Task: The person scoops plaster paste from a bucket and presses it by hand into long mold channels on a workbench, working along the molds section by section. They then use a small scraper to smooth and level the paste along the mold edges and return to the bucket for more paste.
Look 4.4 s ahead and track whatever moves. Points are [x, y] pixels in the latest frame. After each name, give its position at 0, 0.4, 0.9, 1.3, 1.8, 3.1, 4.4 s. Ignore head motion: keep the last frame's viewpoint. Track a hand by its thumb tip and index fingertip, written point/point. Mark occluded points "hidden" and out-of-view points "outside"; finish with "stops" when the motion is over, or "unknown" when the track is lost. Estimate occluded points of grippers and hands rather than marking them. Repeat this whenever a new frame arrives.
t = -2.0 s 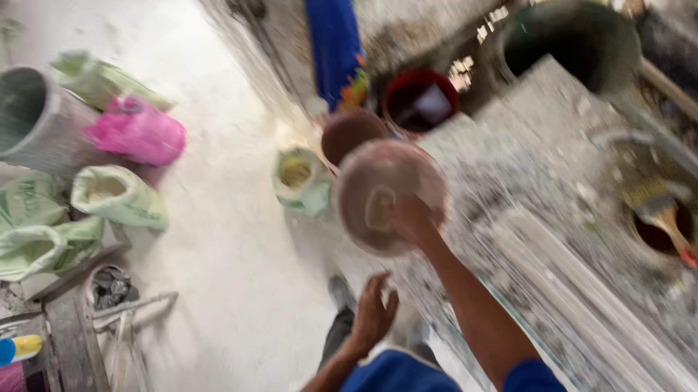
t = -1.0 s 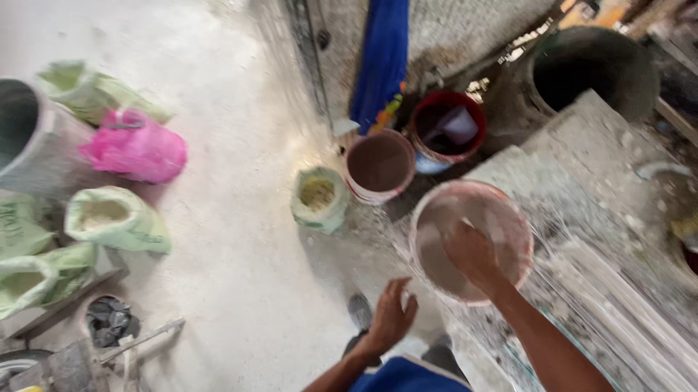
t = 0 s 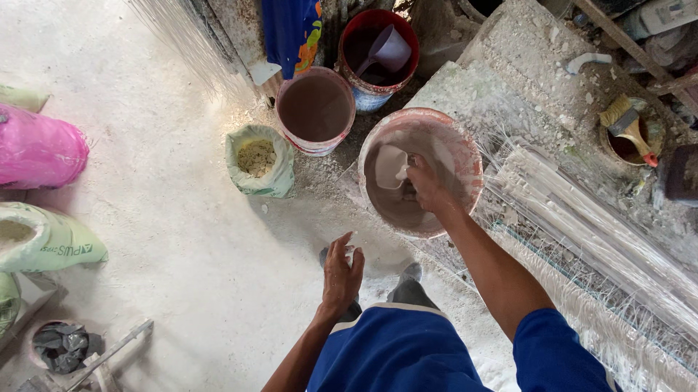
white plastic scoop: [390, 167] [444, 184] [495, 227] [483, 222] [563, 275] outside outside
left hand: [359, 251]/[352, 233] [363, 258]/[354, 240] [438, 302]/[423, 282] [448, 331]/[430, 312] [496, 359]/[477, 340] outside outside
right hand: [402, 172]/[402, 153] [461, 184]/[461, 158] [493, 233]/[509, 214] [478, 217]/[496, 200] [549, 261]/[575, 244] outside outside

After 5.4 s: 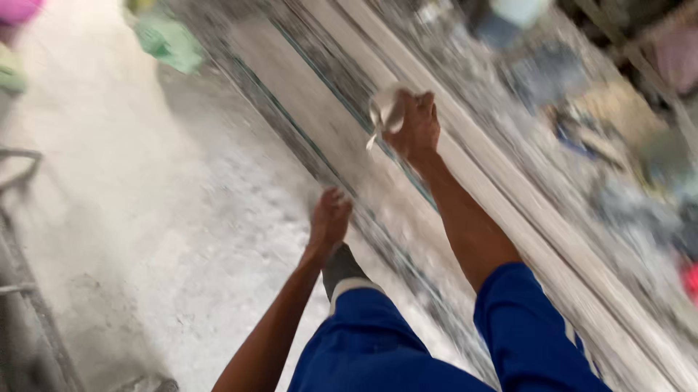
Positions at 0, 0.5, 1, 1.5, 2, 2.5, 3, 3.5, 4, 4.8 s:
white plastic scoop: [387, 111] [295, 1] [276, 53] [283, 27] outside outside outside outside outside outside
left hand: [351, 194]/[339, 178] [259, 112]/[252, 106] [241, 115]/[242, 110] [236, 105]/[237, 99] [190, 41]/[194, 42] [170, 25]/[173, 26] [165, 15]/[170, 15] [181, 20]/[188, 21] [215, 35]/[225, 41] [221, 75]/[226, 84]
right hand: [385, 139]/[396, 99] [303, 35]/outside [283, 89]/[298, 58] [284, 54]/[316, 28] outside outside outside outside outside [253, 120]/[252, 88]

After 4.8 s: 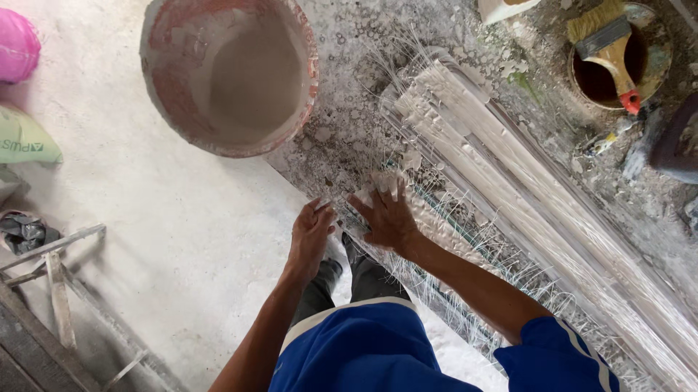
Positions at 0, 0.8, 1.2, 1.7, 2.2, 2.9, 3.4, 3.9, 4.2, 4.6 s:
left hand: [328, 209]/[323, 199] [401, 323]/[391, 302] [497, 383]/[482, 361] outside outside outside outside outside outside outside
right hand: [357, 232]/[350, 196] [436, 275]/[427, 238] [510, 346]/[506, 317] outside outside outside outside outside outside outside

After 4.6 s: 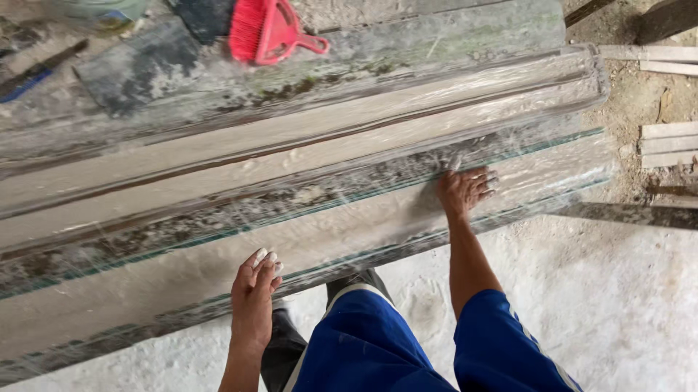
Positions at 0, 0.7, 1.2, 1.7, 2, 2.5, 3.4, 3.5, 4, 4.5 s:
left hand: [267, 262]/[263, 251] outside/[2, 342] outside outside outside outside outside outside outside outside
right hand: [451, 164]/[490, 165] [239, 208]/[286, 215] [76, 262]/[132, 266] outside outside outside outside outside outside outside

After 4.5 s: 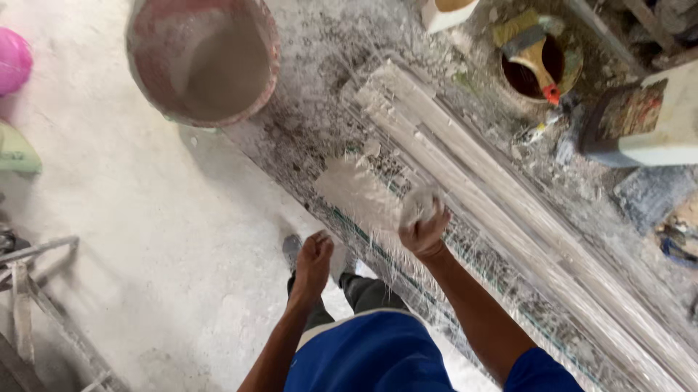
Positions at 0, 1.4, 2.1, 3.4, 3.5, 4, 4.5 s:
small bunch of wire loops: hidden hidden hidden outside outside outside [387, 120]
left hand: [329, 240]/[325, 232] outside outside outside outside [191, 4]/[192, 15] [298, 159]/[318, 150]
right hand: [416, 207]/[442, 192] outside outside outside outside [404, 181]/[404, 174] [423, 162]/[428, 166]

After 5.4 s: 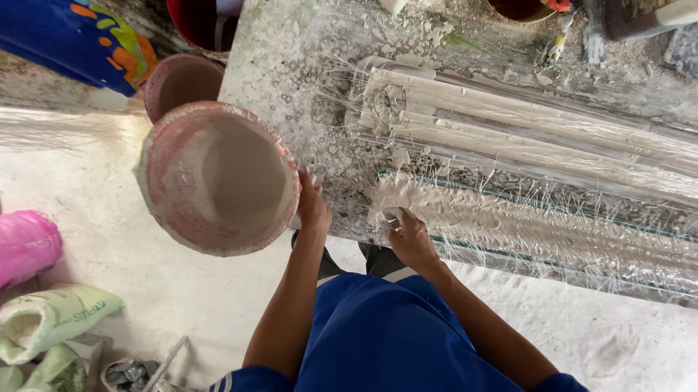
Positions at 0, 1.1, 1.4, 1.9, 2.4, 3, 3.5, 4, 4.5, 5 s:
small plaster-coated scraper: [560, 41] [560, 41] [560, 35] [591, 156] [452, 250] [411, 256] [456, 313] [418, 267] [512, 302] [632, 335]
left hand: [302, 166]/[294, 159] [401, 225]/[390, 203] [395, 218]/[382, 202] [413, 201]/[383, 168] [376, 234]/[375, 217] [359, 239]/[366, 232] [407, 255]/[410, 245] [345, 242]/[354, 240] [374, 249]/[384, 244] [513, 277]/[513, 270]
right hand: [386, 224]/[387, 213] [514, 125]/[513, 126] [520, 53]/[558, 30] [539, 152]/[538, 149] [432, 234]/[411, 231] [400, 231]/[405, 231] [447, 287]/[443, 280] [400, 237]/[394, 241] [491, 265]/[486, 269] [599, 292]/[589, 296]

